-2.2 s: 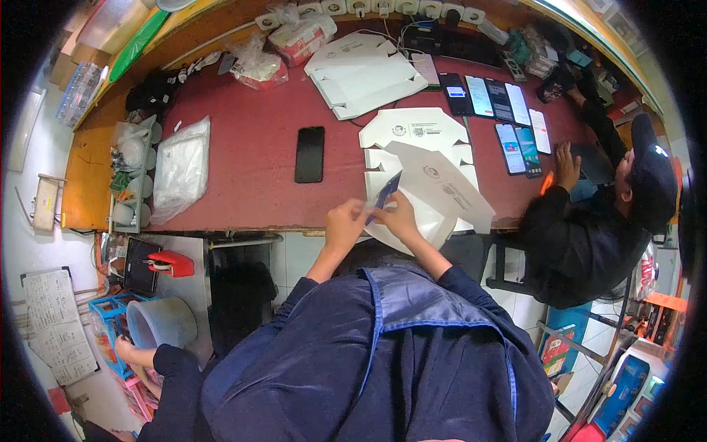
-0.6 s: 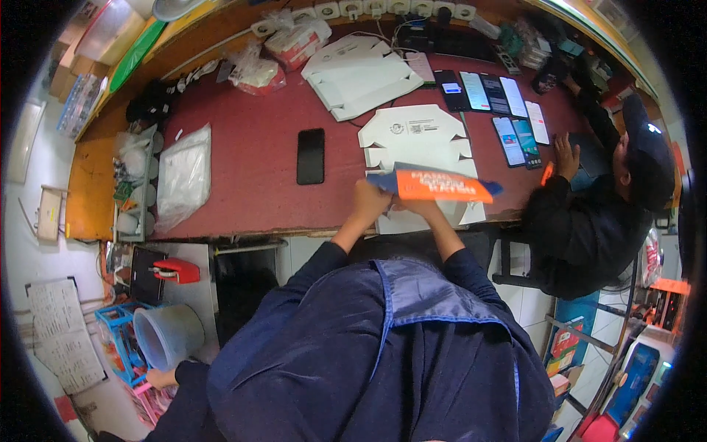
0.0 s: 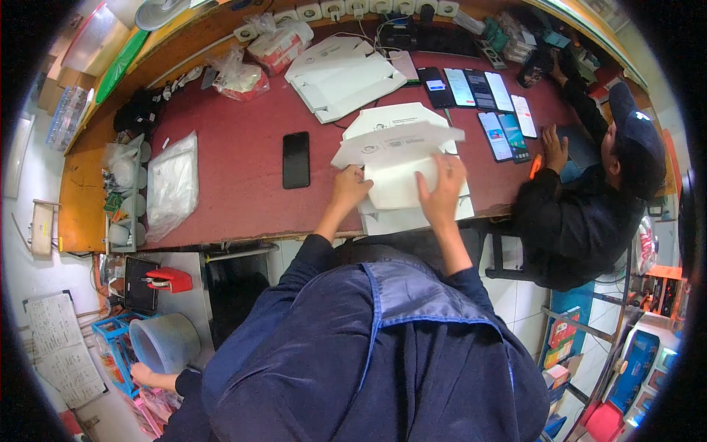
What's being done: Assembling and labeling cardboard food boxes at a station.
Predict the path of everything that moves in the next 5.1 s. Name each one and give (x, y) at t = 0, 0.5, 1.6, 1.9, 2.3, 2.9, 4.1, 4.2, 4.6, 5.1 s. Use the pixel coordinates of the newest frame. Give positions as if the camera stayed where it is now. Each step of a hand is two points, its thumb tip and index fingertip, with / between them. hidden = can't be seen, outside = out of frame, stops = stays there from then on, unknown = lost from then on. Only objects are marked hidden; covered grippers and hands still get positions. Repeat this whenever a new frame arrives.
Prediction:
blue and orange cardboard food box: (400, 168) (425, 185) (247, 171) stops
blue and orange cardboard food box: (395, 117) (395, 117) (404, 163) (411, 160) (421, 158) (396, 158) (385, 164) (386, 163) (389, 175) (393, 174)
black smartphone: (296, 160) (286, 131) (270, 116) stops
left hand: (374, 181)/(364, 179) (298, 147)/(286, 131) (399, 236)/(407, 207) (399, 210)/(393, 202) (394, 187)/(381, 186) (419, 197)/(405, 190) (397, 155)/(408, 151) (402, 161)/(409, 156) (413, 182)/(417, 164) (427, 186)/(430, 172)
right hand: (413, 179)/(429, 155) (465, 193)/(458, 181) (384, 143)/(378, 133) (483, 194)/(479, 184) (467, 191)/(475, 181) (462, 181)/(478, 171) (441, 202)/(433, 190) (455, 194)/(450, 180) (441, 207)/(438, 191) (420, 210)/(430, 176)

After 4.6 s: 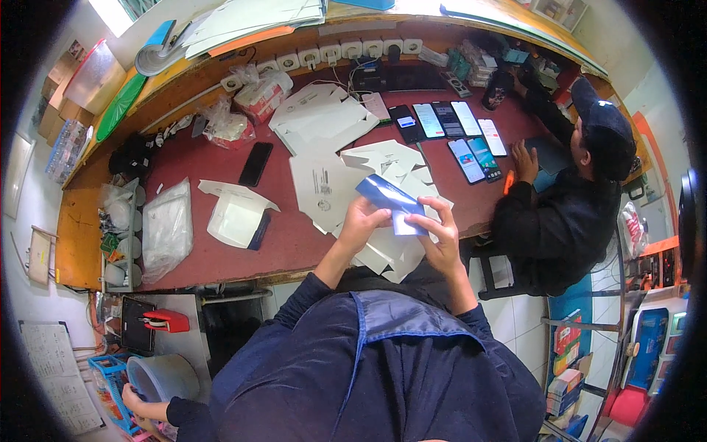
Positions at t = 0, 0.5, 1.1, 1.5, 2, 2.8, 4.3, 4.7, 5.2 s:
blue and orange cardboard food box: (359, 201) (362, 200) (373, 192) (366, 159) (361, 159) (365, 158) (358, 172) (364, 172) (374, 163)
left hand: (388, 212)/(390, 195) (401, 213)/(402, 200) (401, 216)/(409, 201) (406, 200)/(409, 187) (422, 199)/(423, 187) (418, 195)/(411, 172) (403, 203)/(404, 199) (406, 208)/(410, 203) (404, 199)/(410, 196)
right hand: (416, 230)/(410, 215) (396, 234)/(401, 203) (397, 232)/(407, 201) (411, 231)/(415, 196) (435, 212)/(425, 186) (446, 213)/(420, 195) (408, 219)/(410, 199) (410, 216)/(412, 197) (400, 226)/(405, 207)

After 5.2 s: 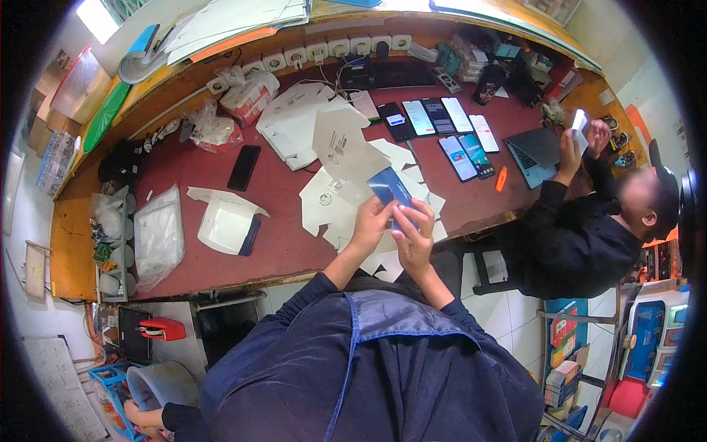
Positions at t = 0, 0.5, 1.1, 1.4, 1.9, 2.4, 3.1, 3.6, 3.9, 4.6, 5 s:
blue and orange cardboard food box: (362, 166) (368, 167) (360, 177) (355, 183) (361, 176) (387, 226) (379, 240) (369, 237) (377, 206) (369, 219) (403, 236)
left hand: (394, 202)/(400, 198) (400, 206)/(405, 199) (411, 208)/(412, 199) (414, 209)/(413, 197) (412, 209)/(409, 196) (367, 232)/(368, 238) (365, 226)/(368, 236) (344, 206)/(351, 225) (323, 222)/(309, 209) (324, 240)/(313, 223) (345, 248)/(350, 234)
right hand: (390, 230)/(395, 211) (397, 220)/(400, 203) (422, 212)/(419, 195) (425, 211)/(420, 196) (411, 211)/(415, 190) (402, 209)/(400, 195) (386, 224)/(385, 215) (378, 251)/(368, 221) (418, 238)/(412, 218) (403, 252)/(403, 226) (350, 219)/(360, 217)

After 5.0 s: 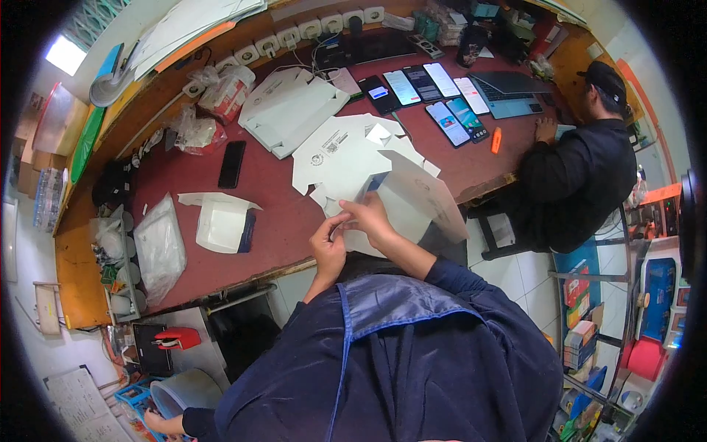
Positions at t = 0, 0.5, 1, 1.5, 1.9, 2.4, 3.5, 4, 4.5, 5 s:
blue and orange cardboard food box: (222, 221) (222, 221) (222, 221) (222, 221) (222, 221) (222, 221) (253, 234) (224, 263) hidden hidden
blue and orange cardboard food box: (400, 210) (396, 217) (399, 212) (393, 193) (379, 190) (385, 204) (389, 159) (255, 228) (247, 234) (242, 223)
left hand: (341, 230)/(344, 215) (339, 212)/(337, 200) (346, 220)/(346, 212) (351, 212)/(344, 204) (332, 197)/(334, 194) (350, 211)/(349, 205) (304, 225)/(300, 223) (273, 274)/(270, 268) (285, 268)/(280, 264) (281, 259)/(277, 257)
right hand: (342, 199)/(353, 196) (347, 229)/(351, 216) (351, 218)/(356, 207) (345, 232)/(353, 212) (365, 239)/(365, 221) (348, 232)/(351, 223) (411, 151)/(415, 143) (263, 199)/(259, 192) (249, 201)/(249, 194) (278, 251)/(275, 242)

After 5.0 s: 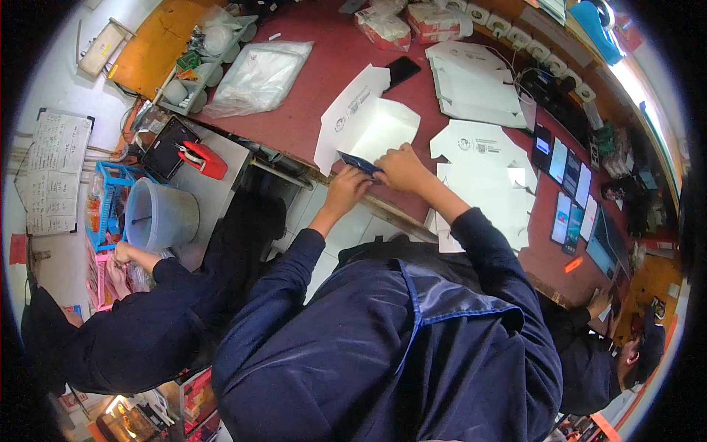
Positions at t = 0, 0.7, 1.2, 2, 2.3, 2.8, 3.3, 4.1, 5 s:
blue and orange cardboard food box: (484, 182) (484, 182) (507, 189) (522, 202) (524, 221) (537, 211) (534, 208) (531, 282) (533, 239)
left hand: (369, 183)/(368, 179) (364, 182)/(364, 177) (409, 205)/(406, 188) (458, 214)/(458, 212) (455, 260)/(467, 251) (496, 214)/(503, 217) (493, 231)/(500, 221) (467, 257)/(459, 266) (424, 195)/(422, 173)
right hand: (375, 176)/(378, 166) (370, 174)/(372, 168) (460, 198)/(473, 183) (526, 253)/(538, 257) (508, 243)/(529, 235) (505, 254)/(523, 236) (487, 242)/(511, 224) (481, 262)/(490, 252) (513, 284)/(528, 262)

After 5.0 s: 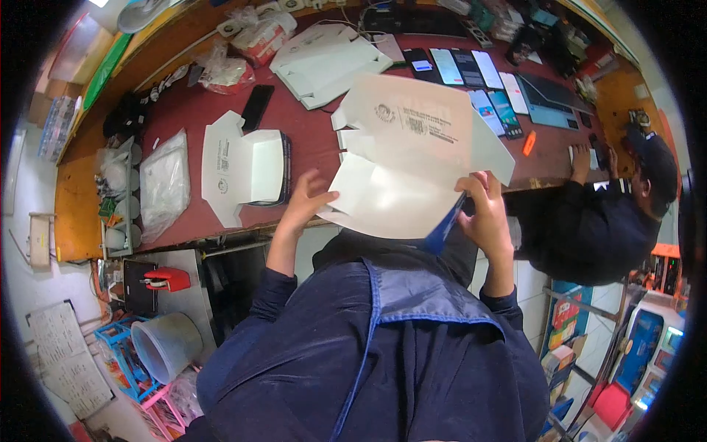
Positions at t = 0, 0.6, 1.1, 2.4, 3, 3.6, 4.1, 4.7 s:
blue and orange cardboard food box: (409, 171) (411, 153) (411, 155) (401, 152) (405, 160) (400, 162) (292, 151) (257, 169)
left hand: (331, 192)/(321, 174) (374, 198)/(375, 177) (356, 177)/(355, 170) (358, 151)/(351, 153) (366, 158)/(364, 155) (336, 184)/(331, 173) (290, 215)/(275, 202) (295, 211)/(287, 208)
right hand: (465, 211)/(459, 182) (366, 171)/(375, 166) (370, 177)/(367, 167) (381, 188)/(375, 173) (361, 184)/(359, 168) (416, 148)/(434, 136) (291, 126)/(286, 120) (259, 198)/(246, 173)

